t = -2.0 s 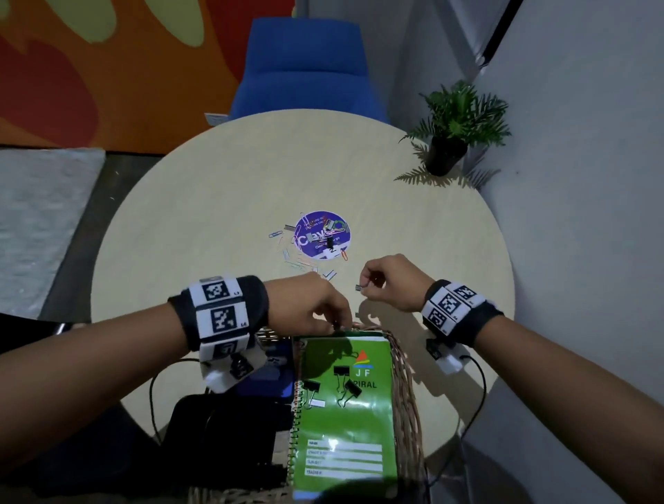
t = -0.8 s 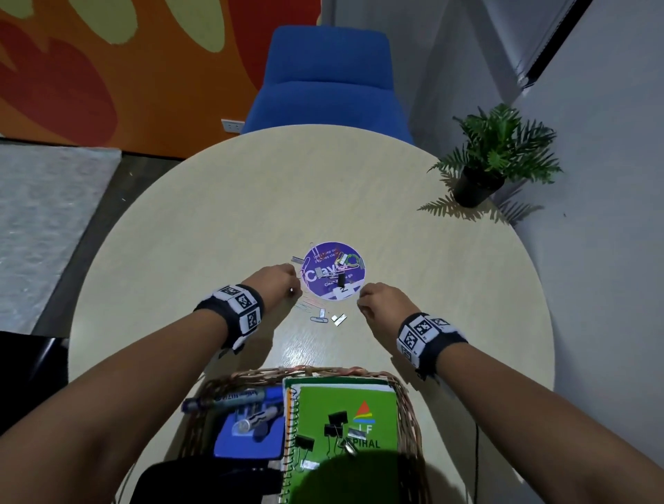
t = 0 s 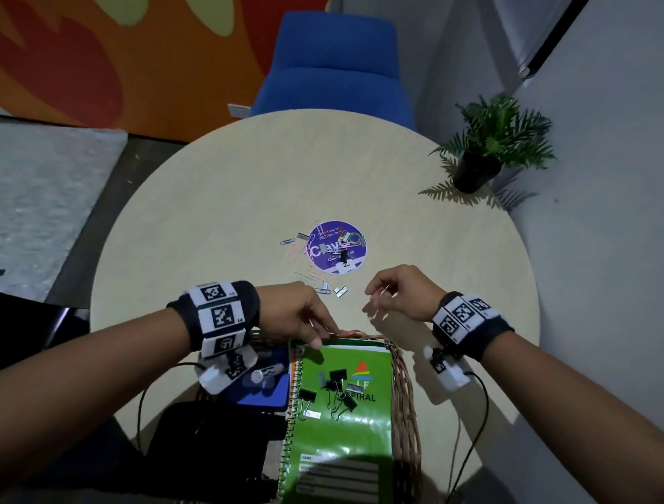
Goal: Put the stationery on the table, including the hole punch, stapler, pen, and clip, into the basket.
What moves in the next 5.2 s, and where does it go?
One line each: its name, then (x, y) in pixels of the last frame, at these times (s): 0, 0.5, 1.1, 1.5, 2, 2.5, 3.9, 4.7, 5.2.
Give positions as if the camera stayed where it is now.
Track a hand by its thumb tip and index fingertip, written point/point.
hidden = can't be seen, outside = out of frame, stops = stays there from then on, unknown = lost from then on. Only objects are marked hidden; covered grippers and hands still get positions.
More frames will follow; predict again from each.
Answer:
orange clip: (381, 294) (349, 385) (349, 385) (349, 385) (349, 385) (349, 385) (349, 385) hidden hidden
silver binder clip: (341, 292) (341, 292) (354, 299) (358, 315) (364, 394) (364, 394) (364, 394) (364, 394) hidden
blue paper clip: (323, 291) (323, 291) (326, 294) (325, 297) (331, 315) (309, 419) (309, 419) (309, 419) hidden
pale pink paper clip: hidden hidden hidden hidden hidden hidden (320, 279) (348, 365) (357, 392)
left hand: (320, 344)/(337, 330) (309, 288)/(302, 291) (318, 283)/(310, 286) (316, 284)/(314, 289) (314, 302)/(319, 309) (291, 283)/(297, 288) (302, 288)/(306, 288) (281, 243)/(279, 245) (286, 263)/(277, 260)
right hand: (381, 300)/(372, 297) (360, 299)/(353, 291) (364, 297)/(361, 298) (368, 315)/(364, 313) (354, 299)/(347, 291) (348, 293)/(349, 297) (318, 276)/(325, 270) (360, 355)/(359, 355) (336, 282)/(330, 279)

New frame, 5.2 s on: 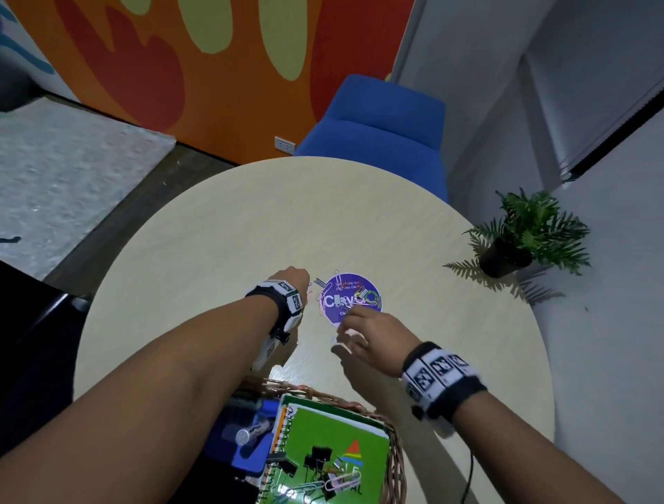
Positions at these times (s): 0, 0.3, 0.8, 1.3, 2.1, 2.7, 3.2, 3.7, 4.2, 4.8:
blue paper clip: (305, 285) (305, 285) (305, 285) (305, 285) (305, 284) (310, 294) (316, 305) (327, 463) hidden hidden
pink paper clip: hidden (308, 304) (350, 349) (318, 468) hidden hidden hidden hidden hidden hidden
left hand: (297, 306)/(289, 301) (292, 309)/(293, 305) (326, 345)/(332, 347) (322, 361)/(328, 361) (300, 291)/(294, 289) (288, 300)/(283, 301) (309, 303)/(314, 311) (342, 433)/(351, 432) (315, 310)/(316, 305) (315, 331)/(322, 316)
right hand: (347, 343)/(340, 337) (335, 341)/(330, 340) (350, 337)/(349, 341) (369, 342)/(370, 346) (360, 454)/(342, 442) (371, 320)/(367, 300) (381, 314)/(375, 307) (391, 320)/(381, 319) (364, 428)/(347, 425) (358, 327)/(353, 324)

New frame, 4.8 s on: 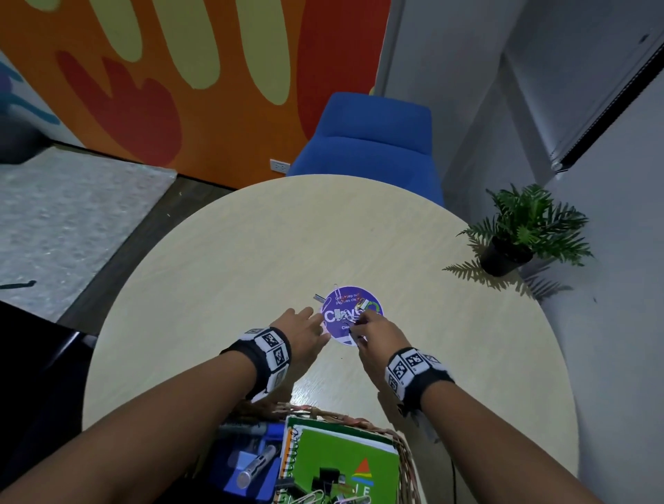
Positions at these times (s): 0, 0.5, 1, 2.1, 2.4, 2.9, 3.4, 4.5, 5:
black binder clip: (354, 326) (374, 353) (352, 465) hidden hidden hidden hidden hidden hidden
pink paper clip: hidden hidden hidden (381, 351) (378, 357) (373, 424) hidden hidden hidden
gray metal clip: (320, 298) (320, 298) (320, 298) (320, 298) (320, 298) (320, 298) (319, 299) (331, 323) hidden
small silver binder clip: hidden hidden hidden (361, 305) (361, 305) (361, 305) (361, 305) (388, 335) hidden
left hand: (316, 348)/(323, 332) (314, 334)/(304, 336) (308, 346)/(315, 344) (323, 313)/(307, 312) (306, 336)/(310, 328) (314, 426)/(320, 433) (307, 304)/(315, 296) (323, 331)/(325, 331) (326, 403)/(337, 393)
right hand: (360, 340)/(355, 337) (383, 358)/(376, 352) (367, 457)/(347, 457) (394, 357)/(395, 362) (391, 362)/(391, 365) (391, 417)/(384, 425) (381, 372)/(377, 363) (391, 342)/(392, 334) (389, 473)/(375, 453)

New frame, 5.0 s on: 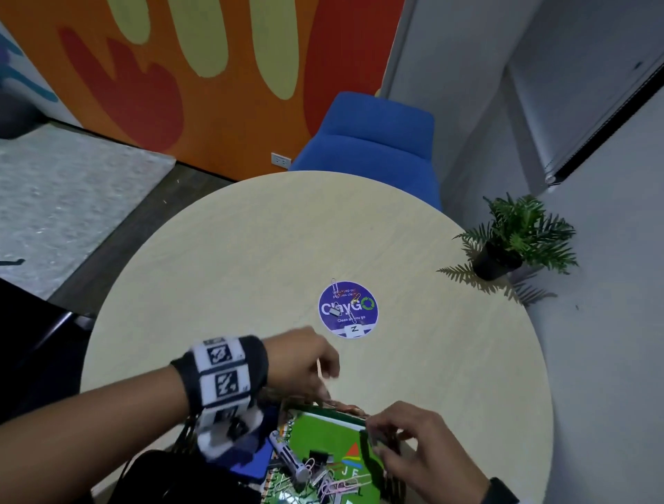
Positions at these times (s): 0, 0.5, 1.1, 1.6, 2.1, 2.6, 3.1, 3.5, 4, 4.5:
small silver binder clip: (336, 311) (339, 309) (316, 308) (322, 367) (331, 459) (331, 459) (331, 459) (331, 459) (331, 459) hidden
white paper clip: (335, 290) (335, 290) (335, 290) (335, 290) (335, 290) (320, 298) (305, 307) (291, 315) hidden hidden
left hand: (323, 387)/(333, 379) (332, 315)/(334, 307) (317, 312)/(318, 309) (335, 340)/(343, 340) (317, 320)/(328, 315) (325, 313)/(340, 280) (289, 298)/(287, 299) (287, 311)/(283, 313) (324, 386)/(331, 390) (326, 301)/(334, 298)
right hand: (380, 455)/(368, 435) (381, 364)/(371, 353) (355, 290)/(362, 295) (365, 287)/(365, 293) (368, 395)/(359, 394) (371, 324)/(359, 315) (373, 323)/(369, 320) (380, 341)/(375, 337) (383, 357)/(373, 354) (368, 353)/(361, 351)

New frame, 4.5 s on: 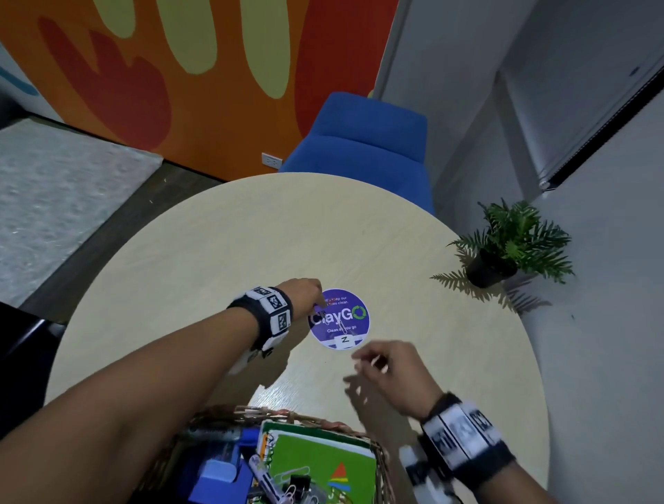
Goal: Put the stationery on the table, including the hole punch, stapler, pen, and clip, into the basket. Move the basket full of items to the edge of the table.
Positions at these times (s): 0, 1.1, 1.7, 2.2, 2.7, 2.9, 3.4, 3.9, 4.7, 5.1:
wicker basket of stationery: (270, 478) (270, 478) (270, 478) (270, 478) (270, 478) (270, 478) (270, 478) outside (230, 492) outside
light green paper clip: (341, 326) (355, 345) hidden hidden hidden hidden hidden hidden hidden hidden
left hand: (315, 310)/(324, 307) (316, 430)/(322, 434) (337, 299)/(334, 289) (321, 313)/(318, 304) (326, 335)/(332, 339) (330, 415)/(343, 416) (317, 431)/(343, 409) (249, 408)/(262, 405) (138, 459)/(161, 439) (138, 486)/(162, 454)
right hand: (358, 369)/(351, 366) (365, 350)/(363, 355) (377, 430)/(361, 421) (411, 484)/(400, 467) outside outside outside outside (336, 407)/(352, 376) outside

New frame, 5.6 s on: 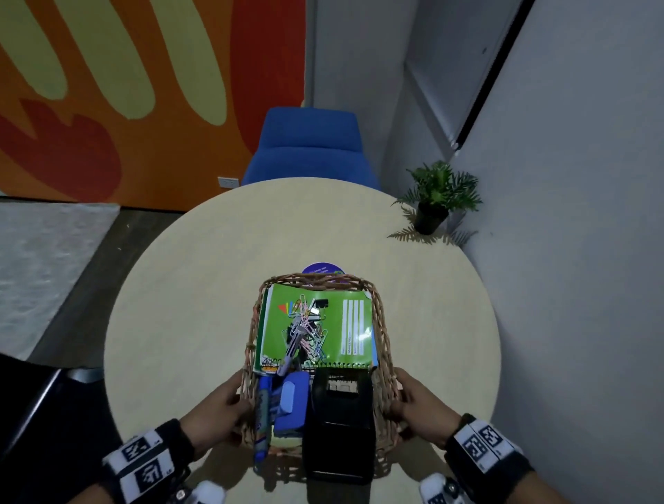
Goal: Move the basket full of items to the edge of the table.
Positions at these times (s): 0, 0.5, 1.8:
wicker basket of stationery: (319, 369) (418, 294) (447, 286)
left hand: (248, 399)/(266, 374) (379, 309)/(391, 293) (413, 297)/(418, 304)
right hand: (389, 407)/(374, 378) (495, 307)/(489, 297) (464, 315)/(511, 284)

